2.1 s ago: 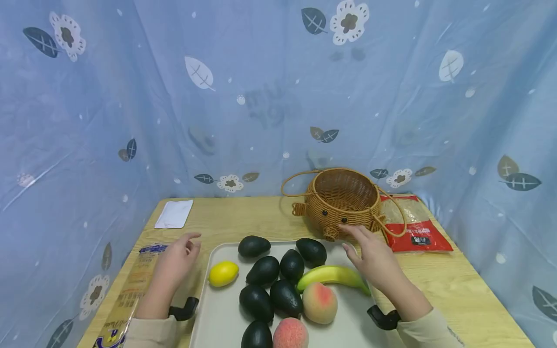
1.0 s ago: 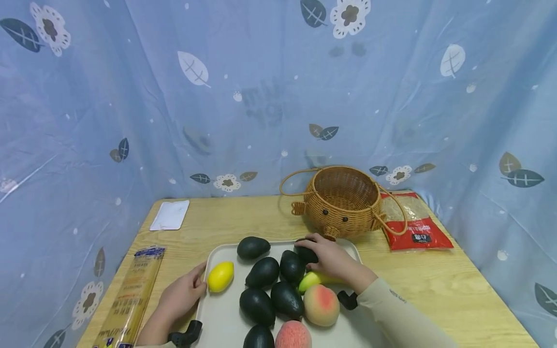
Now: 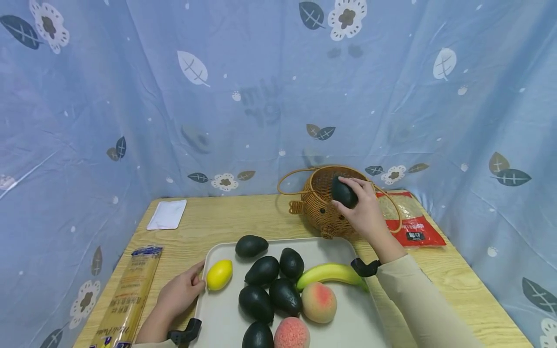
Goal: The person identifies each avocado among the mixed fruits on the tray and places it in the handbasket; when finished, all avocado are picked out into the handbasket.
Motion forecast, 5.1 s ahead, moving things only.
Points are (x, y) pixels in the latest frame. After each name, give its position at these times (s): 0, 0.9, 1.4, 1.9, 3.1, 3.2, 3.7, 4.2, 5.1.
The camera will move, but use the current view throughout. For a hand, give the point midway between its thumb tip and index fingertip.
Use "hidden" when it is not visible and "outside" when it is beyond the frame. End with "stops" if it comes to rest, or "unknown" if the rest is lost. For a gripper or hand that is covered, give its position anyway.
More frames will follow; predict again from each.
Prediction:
dark green avocado: (345, 192) (331, 202) stops
dark green avocado: (285, 297) (285, 297) (285, 297) (284, 297) (296, 262) (304, 250) (336, 197) (340, 179) (338, 197)
right hand: (338, 192) (338, 194) (290, 254) (273, 299) (288, 263) (296, 251) (330, 193) (337, 174) (298, 215)

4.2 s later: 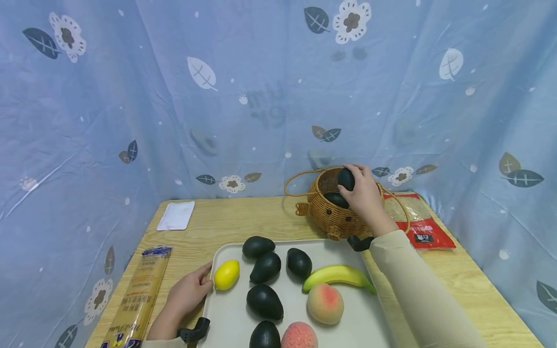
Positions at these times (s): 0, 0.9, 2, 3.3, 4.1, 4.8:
dark green avocado: (346, 180) (343, 198) (343, 198) (343, 198) hidden hidden
dark green avocado: (265, 337) (265, 337) (261, 344) (279, 298) (325, 201) (347, 186)
right hand: (343, 175) (304, 216) outside (269, 304) (317, 202) (342, 184)

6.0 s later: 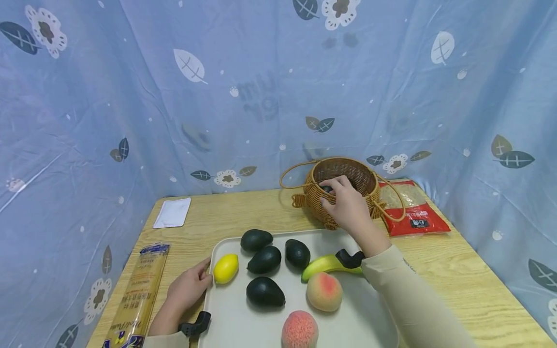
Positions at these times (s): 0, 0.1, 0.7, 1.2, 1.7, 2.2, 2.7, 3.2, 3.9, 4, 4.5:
dark green avocado: (298, 253) (298, 253) (298, 253) (295, 254) (295, 251) (308, 217) (334, 182) (344, 185) hidden hidden hidden
right hand: (322, 193) (316, 202) (296, 248) (291, 258) (291, 256) (304, 219) (331, 182) (341, 176) (294, 214) (284, 228) (257, 291)

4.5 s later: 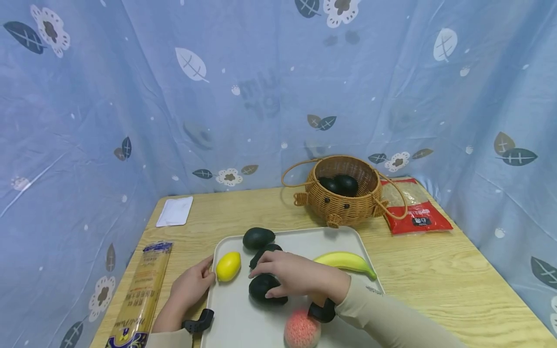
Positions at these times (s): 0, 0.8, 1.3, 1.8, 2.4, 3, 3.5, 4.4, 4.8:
dark green avocado: (267, 289) (271, 293) (275, 282) (295, 233) (328, 184) (346, 170) hidden hidden hidden
right hand: (259, 289) (266, 302) (267, 289) (287, 231) (327, 175) (347, 163) (321, 175) (255, 246) (260, 265)

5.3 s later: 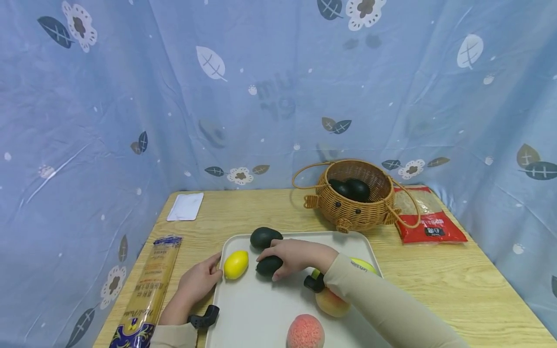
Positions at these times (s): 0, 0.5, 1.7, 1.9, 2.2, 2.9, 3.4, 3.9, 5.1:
dark green avocado: (271, 265) (279, 238) (349, 174) (357, 173) hidden hidden hidden hidden hidden
dark green avocado: (265, 238) (265, 238) (265, 238) (265, 238) (265, 238) (265, 238) (265, 238) (262, 238) (269, 217)
right hand: (267, 274) (273, 245) (347, 172) (355, 171) (358, 172) (310, 196) (269, 221) (253, 239) (261, 220)

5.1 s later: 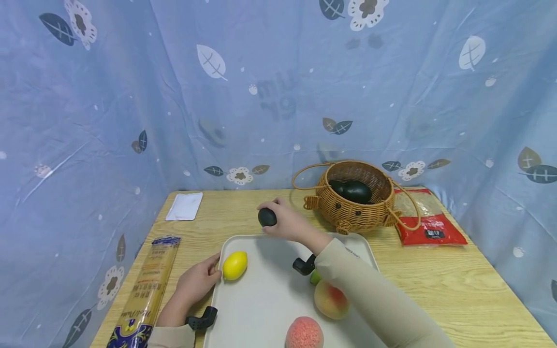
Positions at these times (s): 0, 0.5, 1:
dark green avocado: (268, 217) (298, 191) (336, 174)
right hand: (260, 220) (289, 191) (330, 171)

